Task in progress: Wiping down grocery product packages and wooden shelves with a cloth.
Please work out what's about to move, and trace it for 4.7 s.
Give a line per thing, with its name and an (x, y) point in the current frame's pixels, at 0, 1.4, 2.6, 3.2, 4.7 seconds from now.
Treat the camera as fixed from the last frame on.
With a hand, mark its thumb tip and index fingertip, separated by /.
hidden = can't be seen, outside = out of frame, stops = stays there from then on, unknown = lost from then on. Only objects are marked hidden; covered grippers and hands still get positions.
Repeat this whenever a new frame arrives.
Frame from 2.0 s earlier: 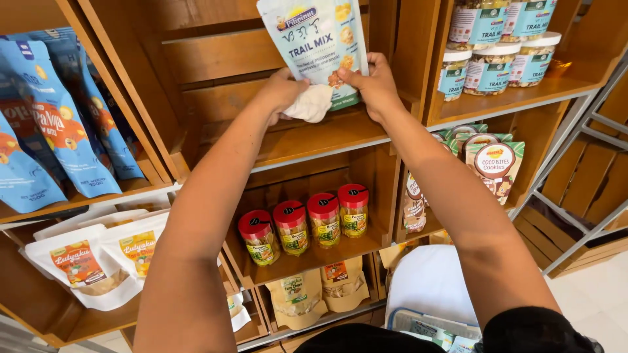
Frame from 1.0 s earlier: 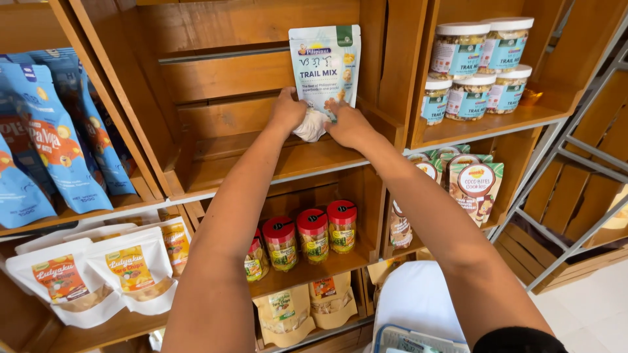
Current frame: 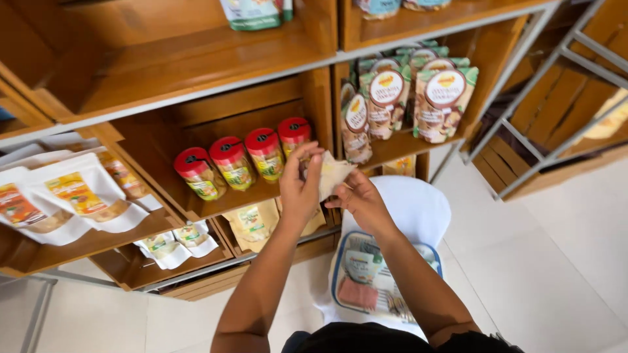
white wiping cloth: (332, 175) (399, 270) (407, 272) (447, 282) outside
light blue trail mix pouch: hidden (416, 262) (422, 257) (444, 264) (440, 294)
left hand: (318, 158)/(317, 142) (396, 278)/(401, 261) (405, 280)/(399, 263) (435, 297)/(445, 279) outside
right hand: (340, 189)/(338, 168) (421, 275)/(420, 275) (443, 257)/(438, 257) (476, 270)/(470, 267) (510, 304)/(492, 291)

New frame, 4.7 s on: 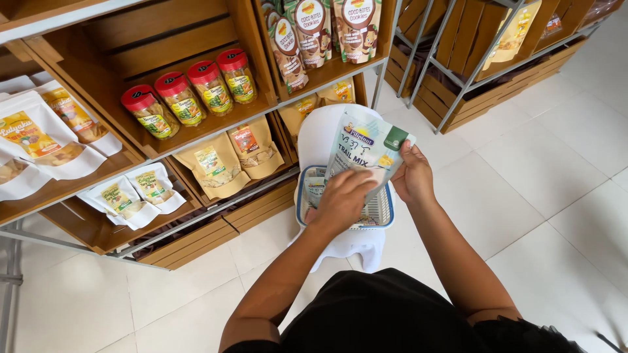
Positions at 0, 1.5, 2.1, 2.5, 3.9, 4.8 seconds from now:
white wiping cloth: (371, 176) (388, 181) (285, 161) (267, 154) (307, 178) (309, 152)
light blue trail mix pouch: (363, 155) (383, 143) (324, 132) (324, 141) (334, 142) (357, 138)
left hand: (363, 190)/(377, 184) (383, 193)/(394, 188) (287, 161)/(286, 155) (269, 158)/(265, 146) (303, 165)/(307, 164) (313, 159)/(305, 146)
right hand: (409, 143)/(398, 140) (430, 131)/(422, 127) (327, 155)/(331, 140) (312, 166)/(316, 153) (336, 171)/(349, 108) (363, 150)/(359, 145)

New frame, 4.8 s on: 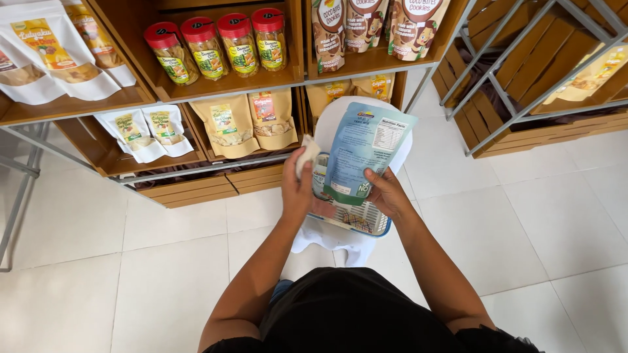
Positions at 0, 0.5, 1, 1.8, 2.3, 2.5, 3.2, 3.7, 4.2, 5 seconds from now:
white wiping cloth: (307, 154) (279, 125) (249, 80) (228, 126) (223, 125) (230, 120) (210, 56) outside outside outside
light blue trail mix pouch: (365, 152) (304, 141) (244, 118) (247, 83) (234, 49) (237, 34) outside outside outside outside
left hand: (309, 164)/(305, 147) (272, 142)/(281, 123) (246, 101)/(260, 86) (220, 138)/(234, 134) (215, 118)/(220, 108) (215, 107)/(226, 100) (208, 39)/(202, 13) outside outside outside
right hand: (365, 168)/(365, 160) (308, 163)/(313, 154) (256, 149)/(265, 141) (261, 113)/(270, 114) (253, 90)/(267, 78) (252, 84)/(270, 63) (225, 19)/outside outside outside outside

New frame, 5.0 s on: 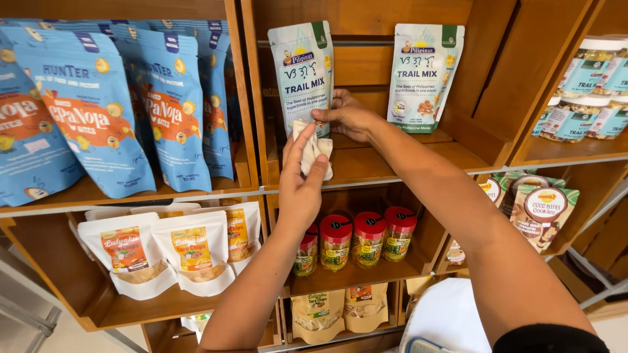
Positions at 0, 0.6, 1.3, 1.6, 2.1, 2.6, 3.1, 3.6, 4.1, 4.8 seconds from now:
white wiping cloth: (313, 150) (396, 131) (417, 131) (432, 132) (467, 148) (476, 287) outside outside outside outside
light blue trail mix pouch: (423, 77) (437, 84) (436, 83) (447, 81) (462, 106) (462, 106) hidden hidden hidden hidden
light blue trail mix pouch: (303, 80) (317, 94) (317, 94) (317, 94) (317, 94) (317, 94) hidden hidden hidden hidden
left hand: (325, 154)/(314, 122) (402, 133)/(396, 103) (431, 118)/(421, 111) (444, 125)/(441, 115) (477, 155)/(472, 120) (481, 296)/(459, 259) outside/(494, 337) outside outside outside
right hand: (311, 115)/(327, 96) (455, 93)/(464, 74) (448, 111)/(460, 94) (453, 119)/(459, 102) (526, 188)/(513, 166) (488, 295)/(478, 282) outside/(501, 348) outside outside outside

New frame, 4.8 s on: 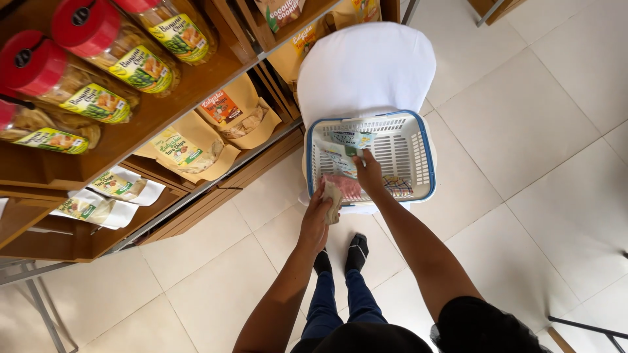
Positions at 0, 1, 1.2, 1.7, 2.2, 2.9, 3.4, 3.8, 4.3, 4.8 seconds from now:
white wiping cloth: (332, 201) (335, 182) (374, 210) (384, 228) (539, 288) (597, 318) (541, 307) (446, 284) (430, 327) (352, 340)
light blue trail mix pouch: (339, 157) (367, 223) (370, 231) (402, 247) (479, 274) (514, 231) (520, 255) (472, 261) (410, 257) (356, 242)
left hand: (329, 199)/(323, 180) (331, 197)/(332, 169) (359, 223)/(371, 202) (374, 243)/(381, 218) (514, 298)/(536, 274) (577, 324)/(615, 322) (518, 317)/(541, 306) (443, 295)/(448, 269) (409, 332)/(431, 327) (343, 348)/(353, 343)
right hand: (354, 157)/(355, 150) (417, 220)/(413, 207) (412, 218)/(410, 205) (459, 230)/(457, 219) (534, 250)/(528, 239) (573, 228)/(566, 221) (585, 241)/(574, 230) (546, 238)/(538, 227) (485, 250)/(478, 240) (435, 237)/(431, 225)

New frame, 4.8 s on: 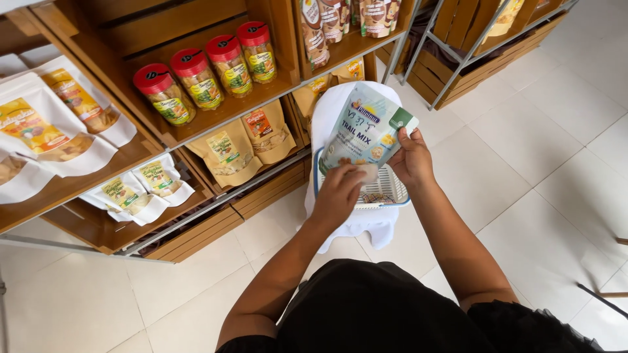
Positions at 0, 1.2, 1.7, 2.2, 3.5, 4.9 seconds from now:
white wiping cloth: (366, 173) (333, 191) (333, 185) (384, 134) (390, 108) (255, 142)
light blue trail mix pouch: (364, 134) (358, 156) (369, 150) (395, 144) (421, 107) (274, 102)
left hand: (360, 183)/(366, 173) (332, 172)/(339, 179) (335, 160)/(344, 170) (378, 147)/(382, 129) (386, 117)/(386, 101) (250, 119)/(262, 127)
right hand: (405, 129)/(403, 125) (366, 136)/(370, 99) (390, 130)/(392, 123) (413, 127)/(420, 128) (443, 96)/(444, 94) (265, 114)/(262, 86)

